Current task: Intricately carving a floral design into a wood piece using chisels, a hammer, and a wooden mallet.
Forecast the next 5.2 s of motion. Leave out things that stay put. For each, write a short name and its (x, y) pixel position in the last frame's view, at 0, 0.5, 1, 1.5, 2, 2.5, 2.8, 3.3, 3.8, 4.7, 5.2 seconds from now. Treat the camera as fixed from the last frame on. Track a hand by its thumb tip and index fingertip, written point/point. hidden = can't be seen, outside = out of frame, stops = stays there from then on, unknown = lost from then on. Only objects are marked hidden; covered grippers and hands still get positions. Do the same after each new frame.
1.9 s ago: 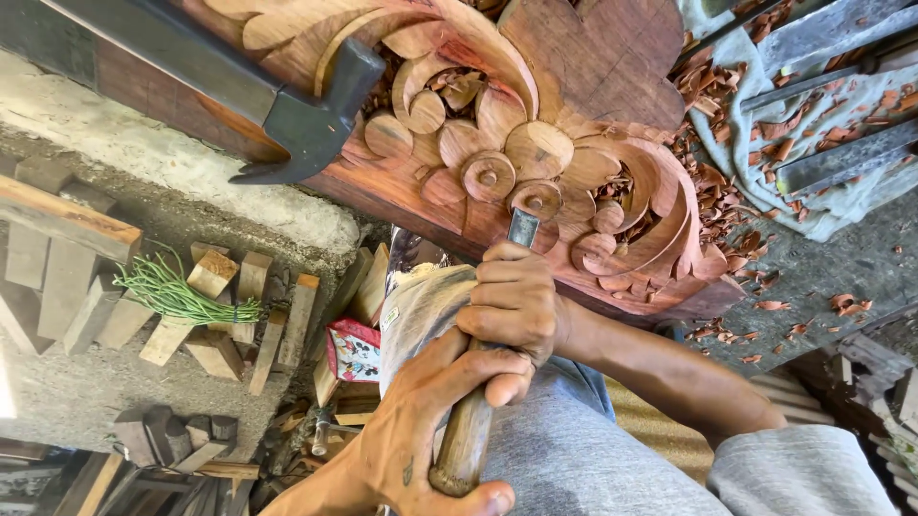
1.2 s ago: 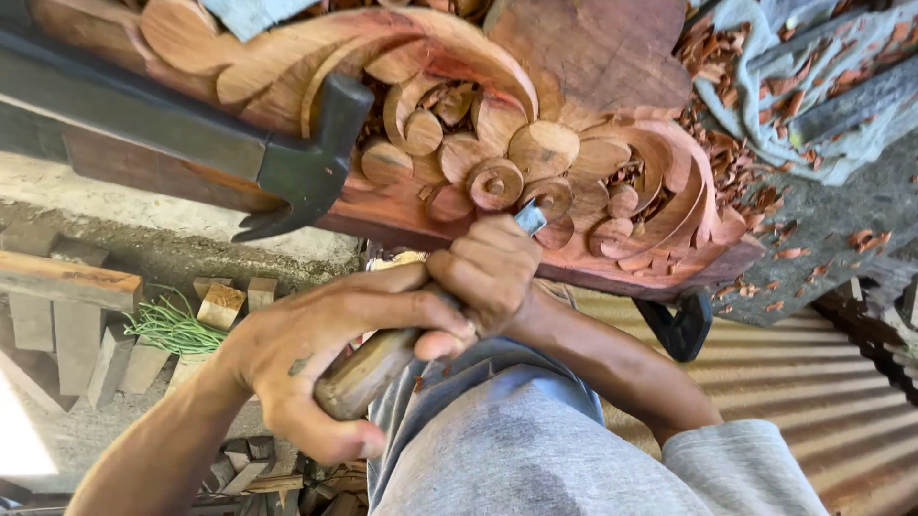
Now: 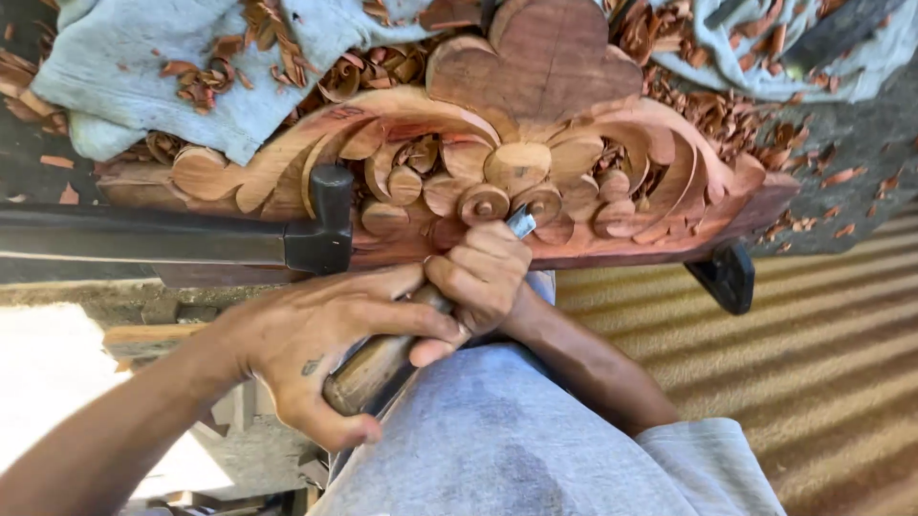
gouge with light brown wooden handle: (416, 333) (449, 371) (508, 382) (509, 440) outside (908, 252) outside outside outside outside hidden
left hand: (362, 441)/(449, 341) (436, 509)/(488, 394) (535, 501)/(528, 393) outside/(528, 424) outside/(868, 276) outside/(878, 234) outside/(872, 233) outside outside outside unknown
right hand: (411, 363)/(434, 271) (450, 426)/(452, 323) (497, 425)/(490, 354) (491, 462)/(502, 373) (697, 322)/(718, 293) (776, 211)/(763, 211) (771, 205)/(759, 208) (792, 216)/(788, 209) (816, 227)/(835, 212) (805, 232)/(830, 220) (772, 231)/(814, 205)

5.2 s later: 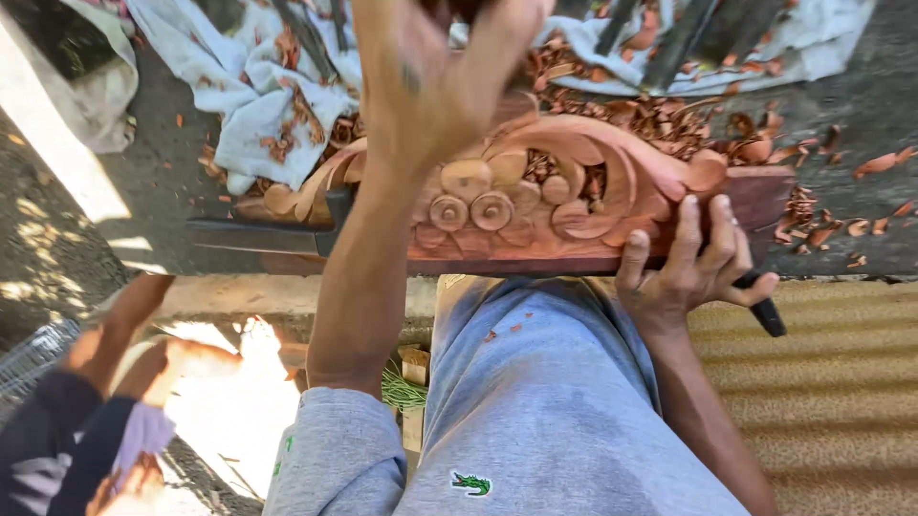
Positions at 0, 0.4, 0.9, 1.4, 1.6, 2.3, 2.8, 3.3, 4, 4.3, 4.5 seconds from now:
gouge with brown frayed-end handle: hidden (396, 193) (418, 174) (432, 177) (444, 159) (545, 114) (440, 138) (436, 146) (368, 73) (395, 122) (383, 152)
right hand: (637, 229)/(686, 201) (611, 212)/(640, 186) (478, 183)/(425, 133) (469, 200)/(439, 136) (468, 175)/(448, 130) (533, 113)/(508, 92) (590, 75)/(571, 72) (564, 65)/(578, 68) (591, 39)/(593, 76) (586, 35)/(582, 91) (583, 40)/(573, 80)

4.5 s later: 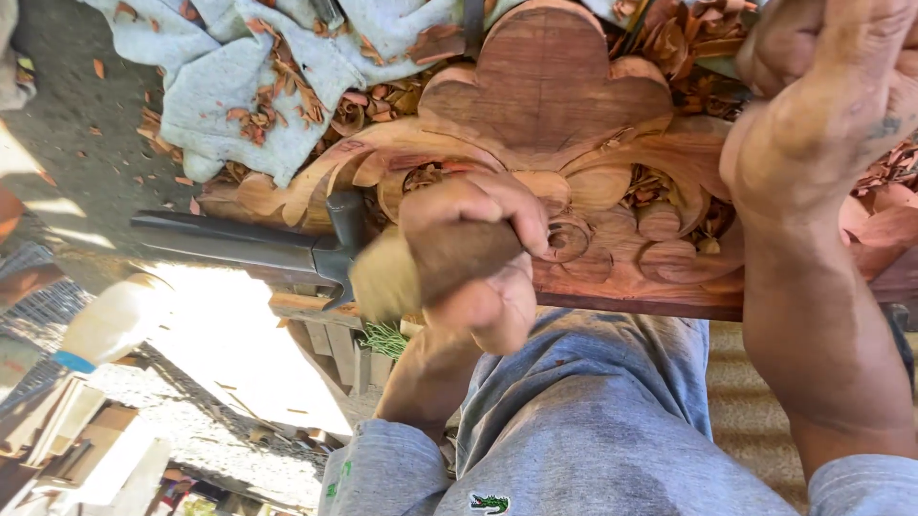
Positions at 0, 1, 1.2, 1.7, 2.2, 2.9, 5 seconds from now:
gouge with brown frayed-end handle: (452, 255) (398, 277) (351, 339) (394, 449) (415, 432) (437, 459) hidden
left hand: (462, 316)/(485, 204) (322, 344)/(370, 267) (280, 413)/(331, 318) (432, 465)/(415, 404) outside/(431, 405) (400, 511)/(462, 429) (317, 430)/(342, 334)
right hand: outside/(793, 59) outside/(761, 69) outside/(767, 62) (419, 472)/(419, 337) (418, 483)/(379, 370) (455, 457)/(478, 383) outside/(869, 445)

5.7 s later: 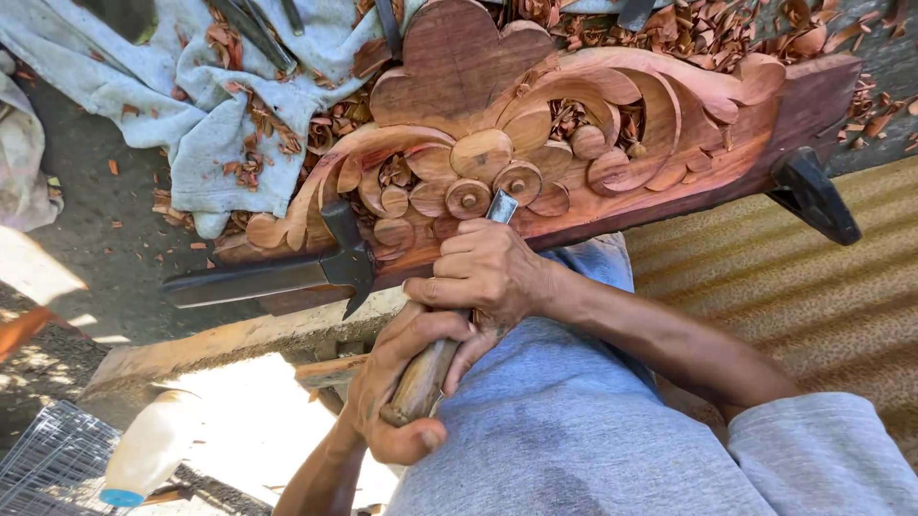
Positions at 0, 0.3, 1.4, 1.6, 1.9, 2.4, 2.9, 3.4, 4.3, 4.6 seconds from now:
gouge with light brown wooden handle: (442, 333) (444, 344) (415, 339) (395, 314) (399, 320) (384, 299) (393, 145) (382, 318) outside outside
left hand: (440, 426)/(461, 328) (450, 423)/(467, 322) (377, 423)/(442, 329) (371, 405)/(437, 304) (402, 401)/(452, 294) (389, 338)/(444, 250) (427, 121)/(478, 163) (284, 369)/(440, 291) (550, 268)/(532, 238) (561, 302)/(540, 287)
right hand: (456, 390)/(416, 290) (461, 386)/(420, 283) (420, 366)/(414, 273) (411, 342)/(402, 245) (415, 337)/(404, 233) (402, 278)/(412, 205) (442, 176)/(475, 109) (434, 347)/(435, 265) outside outside

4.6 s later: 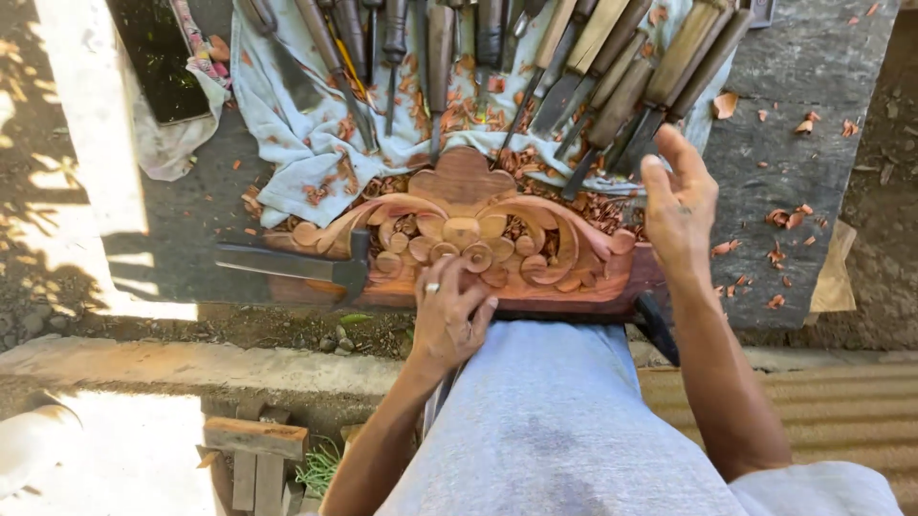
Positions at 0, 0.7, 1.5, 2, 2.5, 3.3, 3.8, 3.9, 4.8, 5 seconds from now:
black claw hammer: (308, 267) (289, 279) (307, 217) (202, 238) (175, 207) (299, 193) stops
narrow chisel with black handle: (488, 50) (488, 50) (488, 50) (488, 50) (457, 129) (407, 256) (405, 236) (408, 233) (420, 223) (423, 219)
left hand: (493, 299)/(483, 285) (329, 251)/(315, 226) (360, 236)/(323, 192) (235, 233)/(181, 211) (225, 209)/(217, 188) (407, 262)/(423, 244) (406, 237)/(415, 231) (409, 235)/(419, 229) (416, 222)/(421, 218) (424, 219)/(432, 215)
right hand: (650, 159)/(671, 125) (603, 237)/(642, 226) (618, 189)/(654, 178) (457, 49)/(494, 1) unknown

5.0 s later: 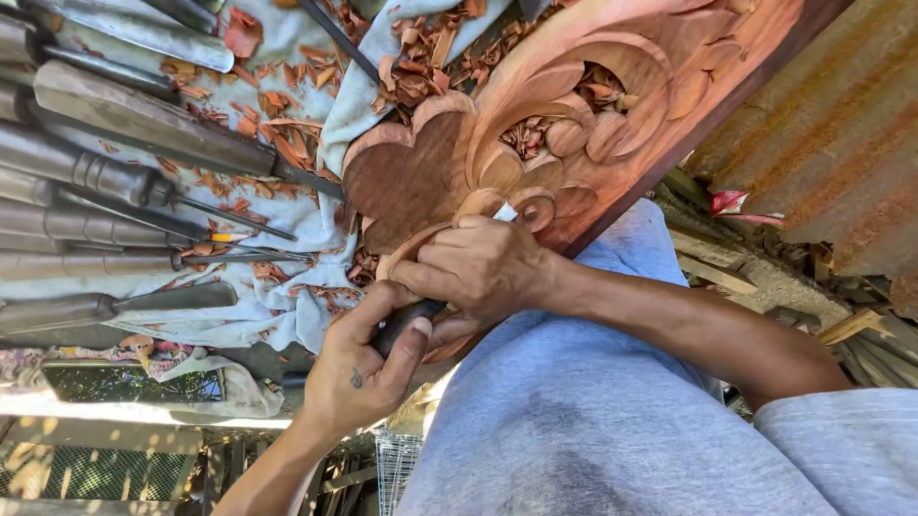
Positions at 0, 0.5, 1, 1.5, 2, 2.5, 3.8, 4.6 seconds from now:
narrow chisel with black handle: (425, 308) (422, 301) (436, 303) (453, 285) (447, 305) (479, 311) (517, 360) (512, 372)
left hand: (421, 326)/(426, 302) (424, 312)/(430, 291) (432, 316)/(431, 298) (454, 303)/(458, 286) (452, 321)/(442, 315) (481, 327)/(485, 310) (522, 350)/(520, 337) (522, 350)/(523, 338)
right hand: (416, 337)/(392, 268) (417, 318)/(402, 256) (429, 329)/(418, 258) (440, 305)/(443, 231) (437, 331)/(431, 250) (462, 325)/(471, 246) (498, 335)/(510, 325) (497, 339)/(515, 330)

